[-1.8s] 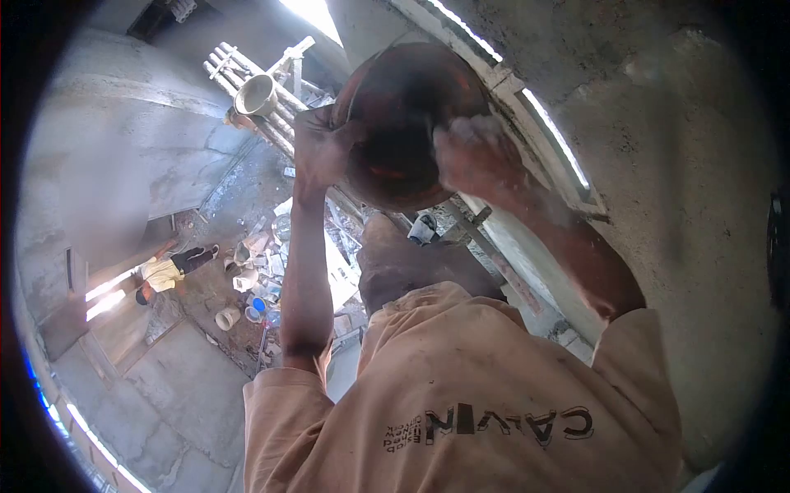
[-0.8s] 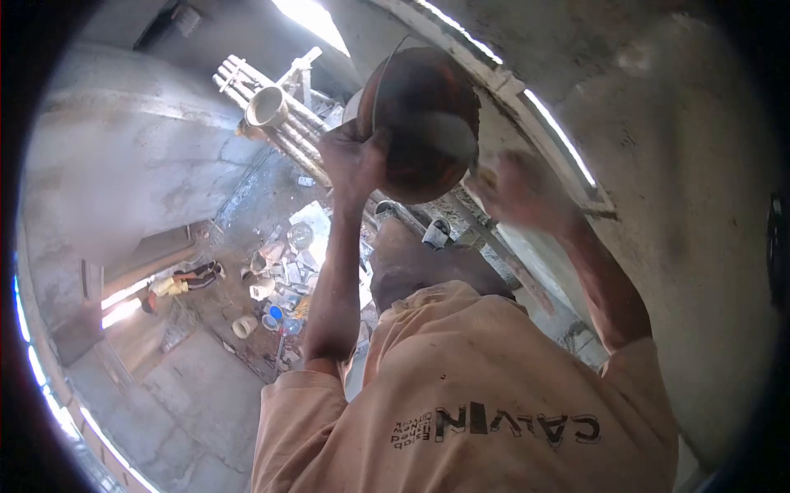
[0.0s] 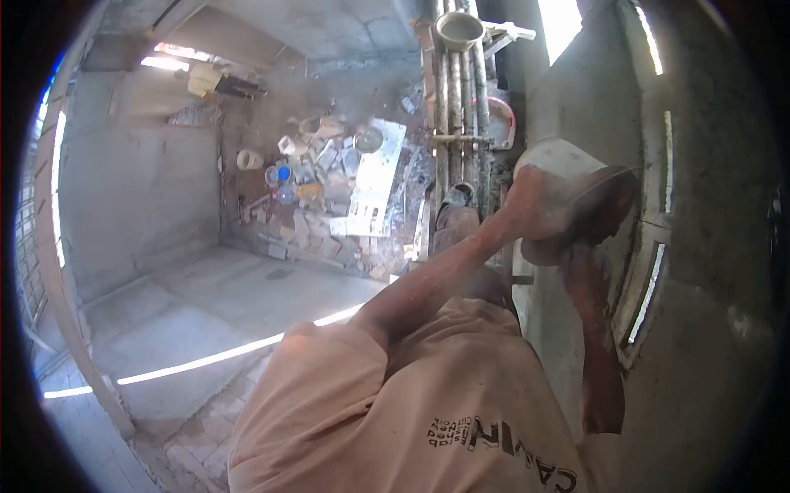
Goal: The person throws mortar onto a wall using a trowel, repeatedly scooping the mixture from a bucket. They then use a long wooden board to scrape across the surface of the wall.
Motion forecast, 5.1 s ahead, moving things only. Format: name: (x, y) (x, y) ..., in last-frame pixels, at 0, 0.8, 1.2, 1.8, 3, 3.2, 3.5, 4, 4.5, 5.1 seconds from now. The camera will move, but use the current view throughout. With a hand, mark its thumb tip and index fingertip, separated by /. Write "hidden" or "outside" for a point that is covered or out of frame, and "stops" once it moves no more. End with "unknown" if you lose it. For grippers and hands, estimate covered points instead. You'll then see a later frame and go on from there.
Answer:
mortar bucket with reddish-brown interior: (574, 197) (658, 233) (644, 192) (506, 173) (476, 111) (475, 126) (478, 140) (537, 120) (419, 151) (463, 131)
wood-handled metal trowel: (576, 237) (624, 238) (618, 214) (756, 251) hidden hidden hidden hidden hidden hidden
left hand: (561, 208)/(567, 196) (630, 227)/(618, 220) (606, 181)/(591, 191) (477, 169)/(473, 156) (432, 116)/(431, 110) (435, 124)/(434, 120) (446, 133)/(446, 127) (501, 113)/(498, 110) (390, 149)/(394, 150) (429, 128)/(433, 126)
right hand: (571, 259)/(578, 245) (625, 250)/(619, 253) (616, 238)/(597, 249) (745, 297)/(748, 300) unknown

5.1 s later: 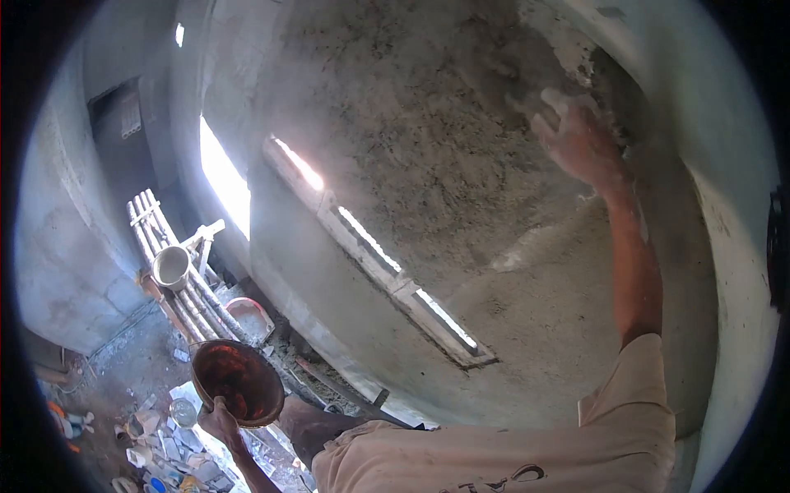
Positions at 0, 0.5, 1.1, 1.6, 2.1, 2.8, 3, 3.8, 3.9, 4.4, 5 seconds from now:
mortar bucket with reddish-brown interior: (237, 383) (245, 366) (284, 383) (297, 364) (289, 360) (262, 421) (260, 420) (259, 402) (259, 400) (263, 410) (253, 437)
wood-handled metal trowel: (525, 105) (484, 154) (343, 369) (348, 333) (354, 401) (382, 350) (407, 401) (463, 291) (473, 293) (481, 308) (421, 305)
left hand: (219, 401)/(219, 396) (225, 382)/(225, 380) (263, 400)/(263, 398) (287, 377)/(285, 382) (274, 369)/(276, 372) (248, 437)/(245, 438) (247, 436)/(242, 434) (245, 420)/(240, 419) (244, 418)/(240, 416) (248, 423)/(245, 422) (240, 451)/(239, 451)
right hand: (536, 116)/(548, 96) (503, 169)/(501, 177) (368, 382)/(370, 376) (373, 356)/(367, 344) (381, 395)/(372, 401) (411, 359)/(415, 348) (433, 384)/(423, 379) (474, 308)/(481, 298) (489, 310)/(497, 297) (499, 323)/(508, 318) (427, 310)/(427, 309)

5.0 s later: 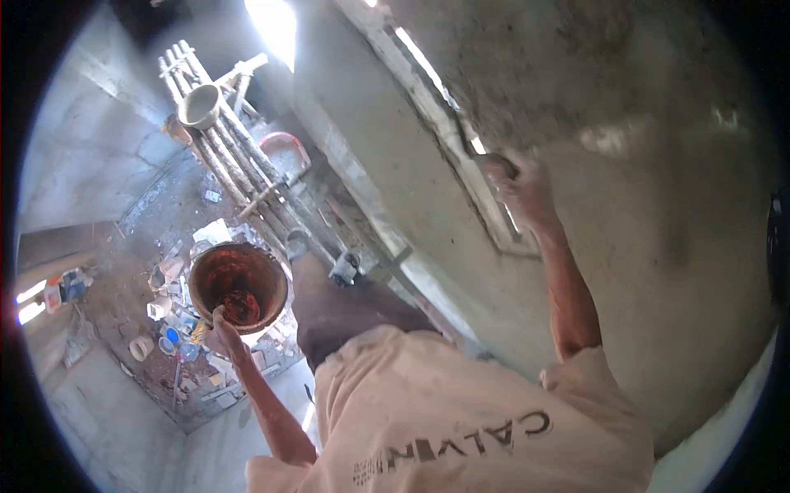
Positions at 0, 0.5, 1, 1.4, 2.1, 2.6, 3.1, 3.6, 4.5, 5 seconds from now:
mortar bucket with reddish-brown interior: (237, 288) (236, 253) (247, 250) (255, 241) (235, 295) (246, 341) (148, 247) hidden hidden hidden
wood-handled metal trowel: (479, 153) (442, 85) (554, 138) (569, 190) (391, 231) (412, 249) (425, 262) (428, 272) (432, 285) (393, 306)
left hand: (218, 307)/(220, 305) (214, 278)/(213, 275) (225, 269)/(224, 270) (230, 259)/(228, 257) (222, 314)/(218, 314) (233, 355)/(237, 357) (168, 307)/(178, 305) (272, 360)/(266, 368) (262, 279)/(260, 292) (221, 218)/(214, 236)
right hand: (485, 162)/(485, 161) (451, 99)/(462, 98) (572, 170)/(574, 171) (582, 221)/(589, 217) (423, 233)/(427, 233) (469, 342)/(474, 343) (433, 271)/(436, 277) (435, 352)/(442, 358) (430, 298)/(435, 302) (395, 300)/(389, 323)

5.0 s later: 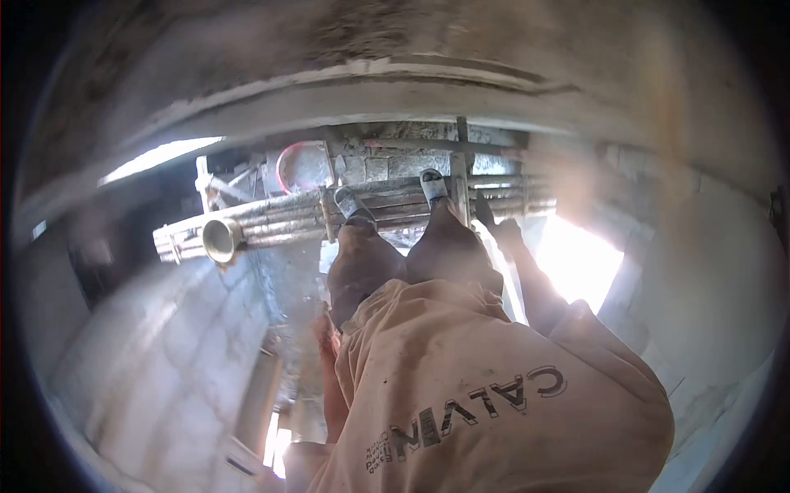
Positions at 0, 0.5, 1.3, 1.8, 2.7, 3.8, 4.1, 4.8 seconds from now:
wood-handled metal trowel: (489, 222) (470, 233) (487, 187) (484, 187) (484, 187) hidden hidden hidden
long wooden board: (451, 147) (451, 147) (451, 147) (481, 149) (419, 164) (502, 236) (490, 203) (337, 173)
left hand: (323, 303)/(333, 313) (290, 218)/(289, 218) (393, 212)/(388, 218) (383, 216)/(378, 227) (356, 223)/(357, 233) (351, 189)/(364, 181) (349, 188)/(361, 180) (194, 248)/(199, 220)
right hand: (485, 218)/(497, 237) (469, 241)/(466, 248) (486, 190)/(490, 193) (525, 166)/(530, 164) (450, 153)/(456, 149) (627, 322)/(645, 307) (655, 277)/(670, 266) (626, 186)/(643, 174)

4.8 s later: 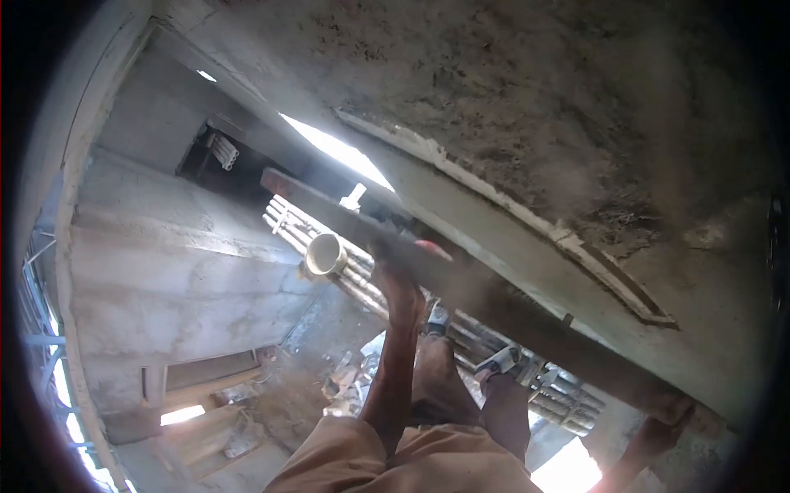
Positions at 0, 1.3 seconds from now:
long wooden board: (488, 296) (512, 235)
left hand: (377, 251)/(395, 238) (385, 157)/(386, 154)
right hand: (673, 411)/(689, 406) (614, 306)/(613, 297)

